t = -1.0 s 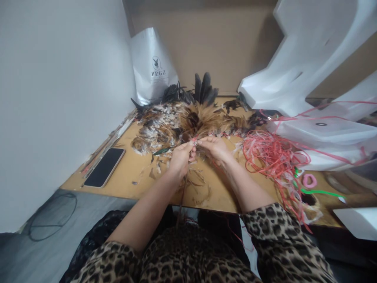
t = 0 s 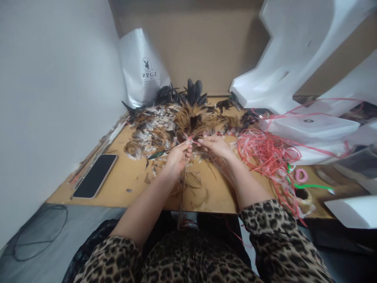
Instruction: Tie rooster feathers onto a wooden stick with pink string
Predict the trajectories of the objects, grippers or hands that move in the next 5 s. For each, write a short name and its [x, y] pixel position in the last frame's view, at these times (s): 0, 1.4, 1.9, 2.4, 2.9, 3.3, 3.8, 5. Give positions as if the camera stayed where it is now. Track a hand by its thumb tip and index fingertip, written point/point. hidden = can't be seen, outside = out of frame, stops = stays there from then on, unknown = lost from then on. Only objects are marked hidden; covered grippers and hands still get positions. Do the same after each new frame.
wooden stick with tied feathers: [191, 126] [188, 124] [189, 126] [192, 127] [193, 126] [195, 127] [188, 124] [181, 161]
pink string strand: [196, 142] [213, 161] [208, 158] hidden hidden hidden [189, 141] [226, 179]
small brown feather tuft: hidden [213, 125] [196, 136] [194, 139] [195, 138] hidden hidden hidden
left hand: [191, 143]/[191, 142] [185, 142]/[187, 139] [188, 142]/[188, 140] [191, 144]/[190, 142] [190, 144]/[191, 142] [192, 145]/[192, 142] [187, 140]/[186, 140] [166, 157]/[166, 160]
right hand: [198, 140]/[199, 146] [212, 130]/[216, 129] [194, 138]/[201, 141] [191, 141]/[191, 141] [193, 138]/[195, 141] [191, 141]/[192, 144] [188, 141]/[192, 145] [180, 141]/[188, 141]

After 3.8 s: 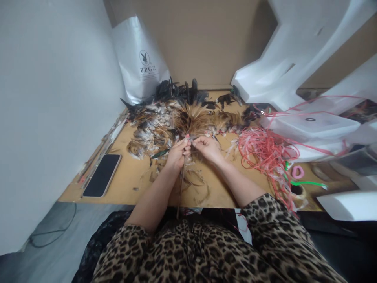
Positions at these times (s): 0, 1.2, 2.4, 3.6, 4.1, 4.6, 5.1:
wooden stick with tied feathers: [190, 124] [186, 167] [184, 126] [190, 125] [193, 122] [185, 122] [180, 123]
pink string strand: [191, 141] [228, 181] [185, 142] [191, 142] [192, 140] [189, 142] [202, 144]
left hand: [189, 140]/[188, 141] [171, 163]/[172, 166] [184, 144]/[182, 141] [189, 143]/[189, 145] [190, 138]/[191, 145] [186, 139]/[186, 144] [181, 138]/[181, 139]
right hand: [191, 142]/[194, 145] [184, 145]/[191, 144] [184, 143]/[185, 145] [189, 144]/[191, 145] [189, 142]/[192, 144] [187, 141]/[189, 144] unknown

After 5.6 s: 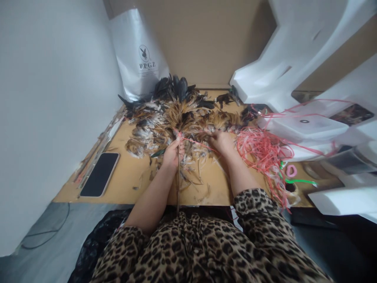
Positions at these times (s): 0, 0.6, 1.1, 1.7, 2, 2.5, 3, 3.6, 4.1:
wooden stick with tied feathers: [180, 122] [183, 122] [184, 124] [184, 123] [178, 122] [196, 132] [203, 152] [182, 135] [193, 119]
pink string strand: [202, 145] [198, 165] [197, 165] [197, 166] [184, 143] [226, 179] [236, 175] [231, 164] [185, 140]
small brown feather tuft: [213, 130] [188, 132] [182, 137] [183, 136] hidden hidden hidden hidden hidden
left hand: [181, 138]/[182, 138] [184, 138]/[184, 140] [185, 139]/[186, 141] [186, 138]/[187, 144] [180, 136]/[181, 143] [186, 148]/[185, 152] [185, 153]/[189, 152] [151, 141]/[146, 139] [188, 138]/[183, 140]
right hand: [212, 138]/[212, 139] [194, 135]/[199, 137] [186, 138]/[191, 138] [184, 137]/[189, 138] [184, 143]/[187, 147] [190, 149]/[191, 156] [186, 136]/[189, 139] [217, 140]/[218, 139] [183, 146]/[182, 144]

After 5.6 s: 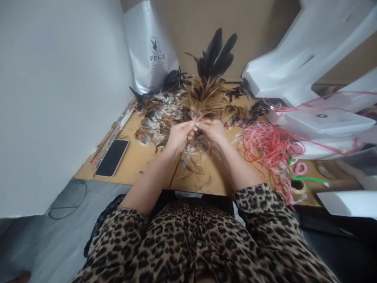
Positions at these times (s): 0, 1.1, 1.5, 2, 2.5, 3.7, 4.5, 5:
wooden stick with tied feathers: [200, 104] [176, 105] [177, 106] [184, 108] [188, 111] [184, 110] [191, 110] [193, 143]
pink string strand: [196, 121] [195, 150] [199, 150] [204, 147] [194, 151] [196, 153] [199, 156] [229, 159]
small brown feather tuft: hidden [206, 129] [216, 115] [191, 121] [188, 123] [183, 125] hidden hidden
left hand: [197, 121]/[197, 125] [175, 125]/[175, 123] [177, 126]/[176, 124] [185, 127]/[184, 128] [186, 128]/[188, 129] [182, 125]/[185, 130] [181, 131]/[184, 128] [175, 140]/[178, 141]
right hand: [195, 122]/[196, 126] [205, 132]/[205, 131] [220, 121]/[219, 118] [192, 125]/[197, 125] [187, 126]/[191, 127] [185, 130]/[187, 134] [184, 133]/[183, 137] [183, 130]/[185, 132]

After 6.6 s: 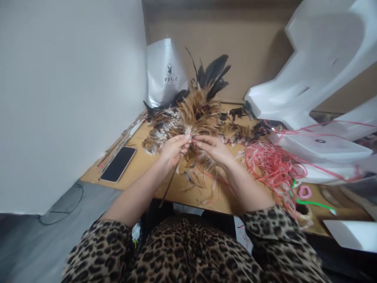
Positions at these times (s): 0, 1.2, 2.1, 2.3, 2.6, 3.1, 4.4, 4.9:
wooden stick with tied feathers: [195, 118] [195, 125] [197, 126] [198, 125] [201, 125] [192, 125] [190, 123] [172, 124]
pink string strand: [213, 171] [198, 169] [201, 170] [198, 166] [192, 143] [195, 143] [195, 145] [194, 157]
left hand: [193, 137]/[190, 139] [188, 146]/[189, 141] [192, 144]/[190, 144] [191, 144]/[190, 143] [191, 146]/[193, 142] [199, 147]/[198, 147] [188, 141]/[187, 146] [169, 145]/[170, 145]
right hand: [196, 144]/[194, 142] [189, 144]/[189, 146] [192, 144]/[199, 148] [191, 142]/[197, 148] [191, 140]/[197, 148] [196, 143]/[198, 146] [197, 142]/[198, 150] [199, 145]/[195, 144]

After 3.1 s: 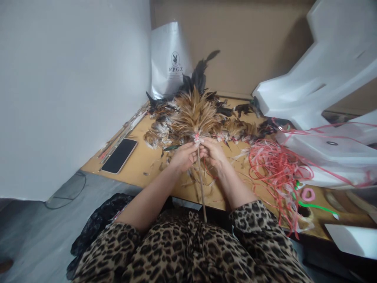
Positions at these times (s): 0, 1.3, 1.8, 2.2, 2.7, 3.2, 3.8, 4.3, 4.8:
wooden stick with tied feathers: [196, 119] [194, 117] [175, 117] [177, 117] [188, 108] [196, 107] [201, 110] [208, 114] [211, 115]
pink string strand: [198, 139] [198, 141] [197, 153] [198, 155] [207, 153] [207, 146] [212, 152] [207, 164] [207, 164]
small dark-tipped feather tuft: hidden hidden hidden hidden hidden hidden [221, 124] [204, 132] [204, 132]
left hand: [202, 144]/[201, 143] [191, 136]/[190, 141] [170, 139]/[171, 140] [173, 139]/[175, 140] [184, 129]/[186, 129] [191, 128]/[193, 128] [196, 129]/[196, 131] [202, 131]/[204, 134] [205, 131]/[206, 138]
right hand: [199, 139]/[200, 142] [200, 138]/[201, 146] [201, 141]/[198, 140] [195, 139]/[192, 137] [222, 139]/[221, 139] [206, 141]/[204, 142] [220, 127]/[221, 130] [204, 131]/[207, 132] [204, 132]/[208, 134]

